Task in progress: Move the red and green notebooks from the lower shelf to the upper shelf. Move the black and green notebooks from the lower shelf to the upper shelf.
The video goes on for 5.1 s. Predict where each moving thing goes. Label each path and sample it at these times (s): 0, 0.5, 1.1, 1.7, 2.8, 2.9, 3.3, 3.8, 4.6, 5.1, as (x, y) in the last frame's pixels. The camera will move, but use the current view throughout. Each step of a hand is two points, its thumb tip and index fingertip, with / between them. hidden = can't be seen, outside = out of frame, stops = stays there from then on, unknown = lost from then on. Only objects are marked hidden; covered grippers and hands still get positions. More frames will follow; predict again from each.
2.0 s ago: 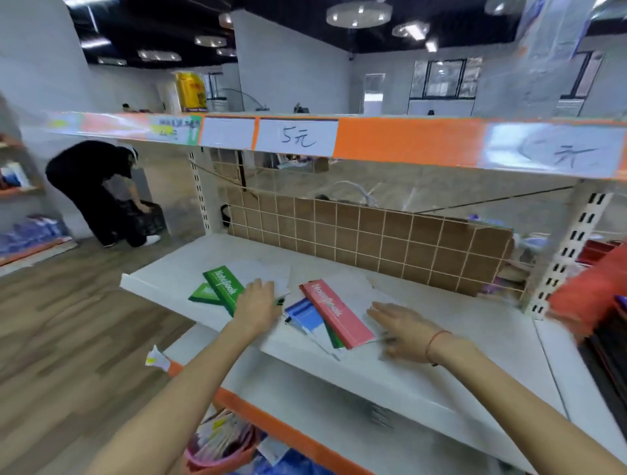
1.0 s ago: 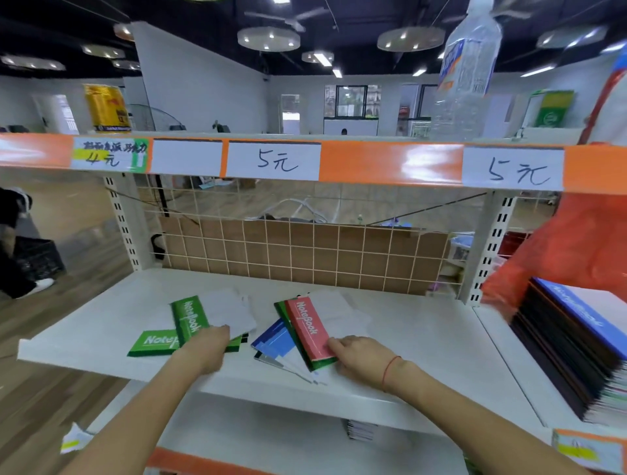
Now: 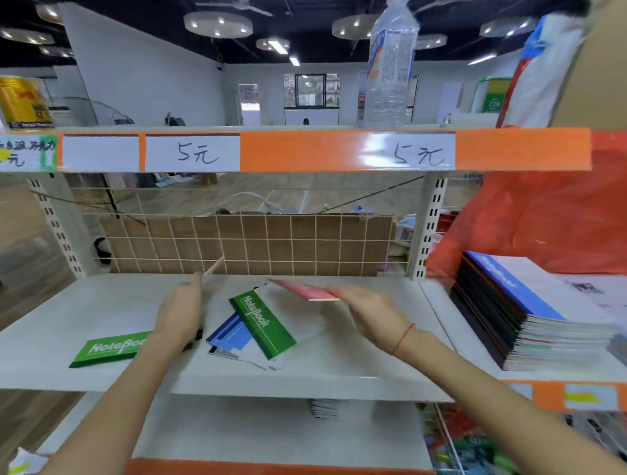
red and white notebook: (313, 291) (561, 216) (571, 281) (576, 287) (621, 310) (621, 310) hidden hidden hidden hidden
green and white notebook: (209, 271) (382, 237) (411, 239) (431, 246) (498, 262) (489, 270) (486, 280) (484, 284) (481, 282) (489, 273)
left hand: (191, 299)/(197, 279) (371, 262)/(375, 231) (420, 262)/(420, 236) (461, 262)/(449, 236) (560, 284)/(554, 278) (545, 300)/(546, 294) (572, 310)/(559, 297) (565, 316)/(557, 300) (567, 311)/(556, 295) (381, 319)/(365, 298)
right hand: (359, 315)/(325, 287) (608, 250)/(573, 221) (571, 309)/(524, 294) (561, 303)/(527, 304) outside/(604, 270) outside/(603, 275) outside/(597, 279) (617, 286)/(589, 281) (598, 289)/(575, 282) (447, 286)/(428, 277)

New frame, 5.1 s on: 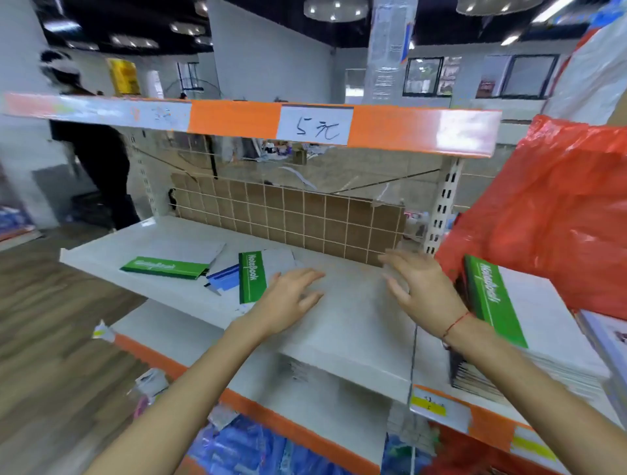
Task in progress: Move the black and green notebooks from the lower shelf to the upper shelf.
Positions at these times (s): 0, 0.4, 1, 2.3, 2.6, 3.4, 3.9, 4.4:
green and white notebook: (176, 257) (176, 257) (186, 264) (251, 224) (344, 217) (388, 231) (407, 230) (520, 252)
green and white notebook: (265, 273) (265, 273) (265, 272) (291, 239) (423, 212) (521, 301) (528, 303) (545, 325)
left hand: (320, 290)/(323, 272) (195, 268)/(194, 256) (209, 269)/(193, 260) (210, 235)/(222, 220) (302, 235)/(318, 217) (362, 250)/(373, 227) (386, 250)/(397, 223) (491, 273)/(519, 261)
right hand: (385, 274)/(380, 264) (266, 304)/(270, 258) (263, 296)/(271, 287) (324, 260)/(311, 235) (468, 239)/(457, 210) (519, 330)/(508, 319) (513, 335)/(502, 316) (614, 307)/(595, 295)

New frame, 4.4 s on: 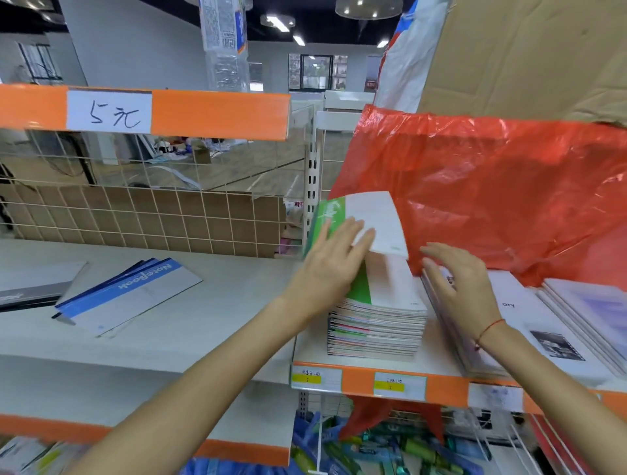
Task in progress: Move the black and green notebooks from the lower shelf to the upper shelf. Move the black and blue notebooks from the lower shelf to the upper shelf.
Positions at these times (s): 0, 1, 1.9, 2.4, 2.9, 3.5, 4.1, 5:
green and white notebook: (361, 225) (376, 271) stops
gray-black and white notebook: (34, 284) (34, 284) (34, 284) (34, 284) (34, 284) (33, 291) (52, 277) (65, 281)
blue and white notebook: (131, 296) (131, 296) (131, 296) (131, 296) (134, 284) (146, 290) (135, 288) (143, 286)
left hand: (336, 248)/(359, 233) (374, 298)/(383, 285) (374, 295)/(373, 270) (184, 281)/(179, 258) (21, 296)/(16, 287) (69, 292)/(59, 273) (26, 303)/(35, 277) (2, 306)/(30, 291)
right hand: (427, 259)/(420, 252) (433, 272)/(423, 268) (412, 266)/(403, 261) (227, 253)/(230, 248) (63, 308)/(111, 281) (99, 326)/(114, 291) (72, 330)/(119, 287) (139, 314)/(117, 291)

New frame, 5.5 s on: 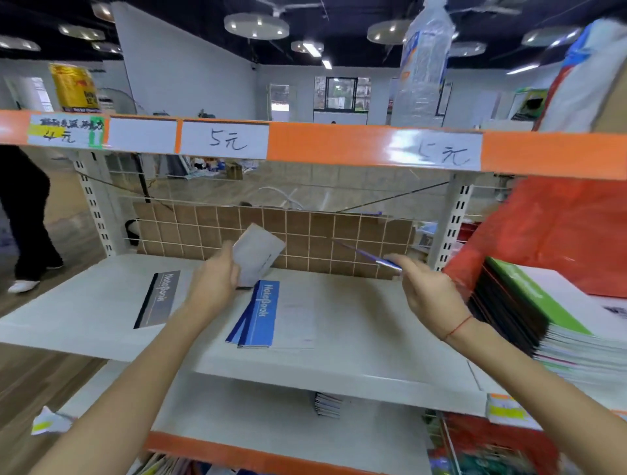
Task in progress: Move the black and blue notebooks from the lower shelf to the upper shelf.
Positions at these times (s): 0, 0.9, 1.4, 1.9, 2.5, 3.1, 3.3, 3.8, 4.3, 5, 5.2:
gray-black and white notebook: (255, 254) (430, 243) (441, 241) (452, 241) (491, 225) (534, 289) (534, 294) (533, 297) (532, 296) (517, 279) (517, 279)
blue and white notebook: (374, 258) (526, 289) (530, 292) (532, 294) (530, 294) hidden hidden hidden hidden hidden hidden
left hand: (232, 261)/(230, 256) (438, 269)/(435, 243) (448, 263)/(452, 236) (460, 266)/(466, 239) (510, 272)/(526, 233) (564, 315)/(581, 293) (591, 331)/(571, 305) (596, 333)/(572, 309) (594, 332)/(572, 312) (481, 292)/(464, 269) (377, 305)/(367, 283)
right hand: (405, 281)/(385, 255) (570, 321)/(544, 302) (581, 332)/(542, 307) (577, 333)/(549, 308) (601, 317)/(566, 297) outside outside outside/(615, 290) outside/(618, 292) (554, 283)/(537, 266) (455, 292)/(443, 270)

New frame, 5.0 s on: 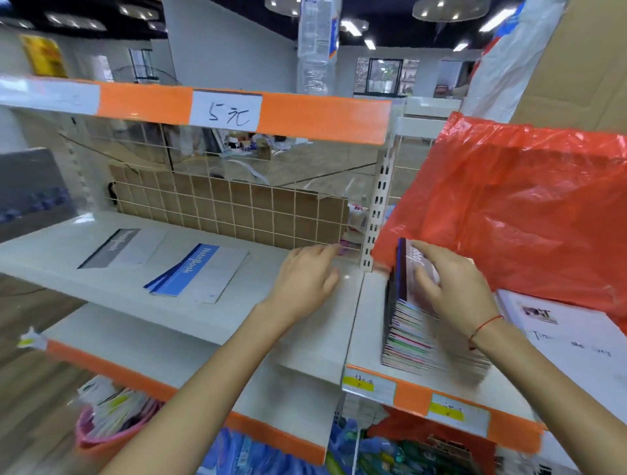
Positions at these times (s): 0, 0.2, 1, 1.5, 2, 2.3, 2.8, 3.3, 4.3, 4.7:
gray-black and white notebook: (123, 248) (123, 248) (123, 248) (130, 245) (132, 246) (131, 248) (125, 244) (135, 227) (303, 219) (315, 216)
blue and white notebook: (201, 272) (201, 272) (201, 272) (199, 266) (208, 265) (216, 271) (214, 272) (205, 264) (438, 263) (447, 279)
left hand: (338, 264)/(339, 242) (246, 266)/(250, 246) (122, 263)/(122, 240) (139, 264)/(134, 242) (131, 269)/(134, 258) (123, 267)/(129, 261) (120, 260)/(145, 234) (113, 259)/(139, 225) (268, 240)/(278, 210) (281, 238)/(292, 207)
right hand: (415, 263)/(412, 247) (320, 262)/(319, 242) (153, 292)/(200, 266) (177, 293)/(188, 261) (211, 316)/(197, 279) (212, 317)/(208, 303) (206, 314)/(205, 299) (221, 307)/(204, 280) (460, 299)/(443, 273) (429, 309)/(430, 287)

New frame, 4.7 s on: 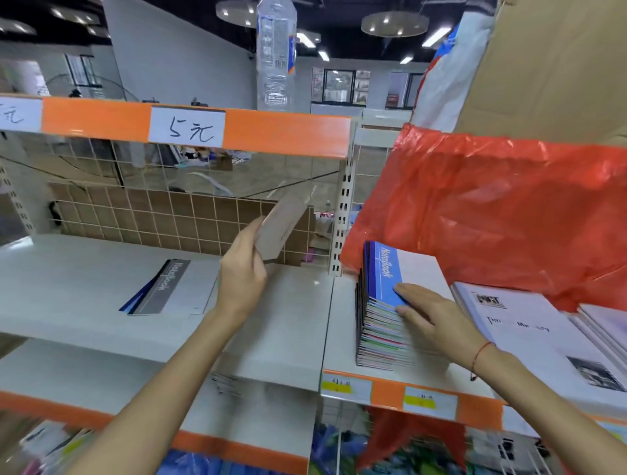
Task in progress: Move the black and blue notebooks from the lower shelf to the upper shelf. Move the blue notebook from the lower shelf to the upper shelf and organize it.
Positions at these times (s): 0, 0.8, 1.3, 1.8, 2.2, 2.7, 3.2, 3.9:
gray-black and white notebook: (280, 226) (384, 216) (417, 282) (414, 281) (414, 281) (412, 282) (410, 280) (375, 270)
left hand: (248, 250)/(257, 219) (333, 241)/(366, 224) (386, 308)/(421, 299) (413, 308)/(395, 288) (403, 307)/(392, 289) (404, 304)/(394, 290) (399, 295)/(389, 278) (118, 287)/(117, 270)
right hand: (394, 307)/(393, 286) (434, 282)/(429, 270) (475, 300)/(472, 295) (448, 299)/(438, 294) (452, 297)/(437, 292) (456, 298)/(450, 310) (452, 291)/(452, 304) (194, 296)/(206, 255)

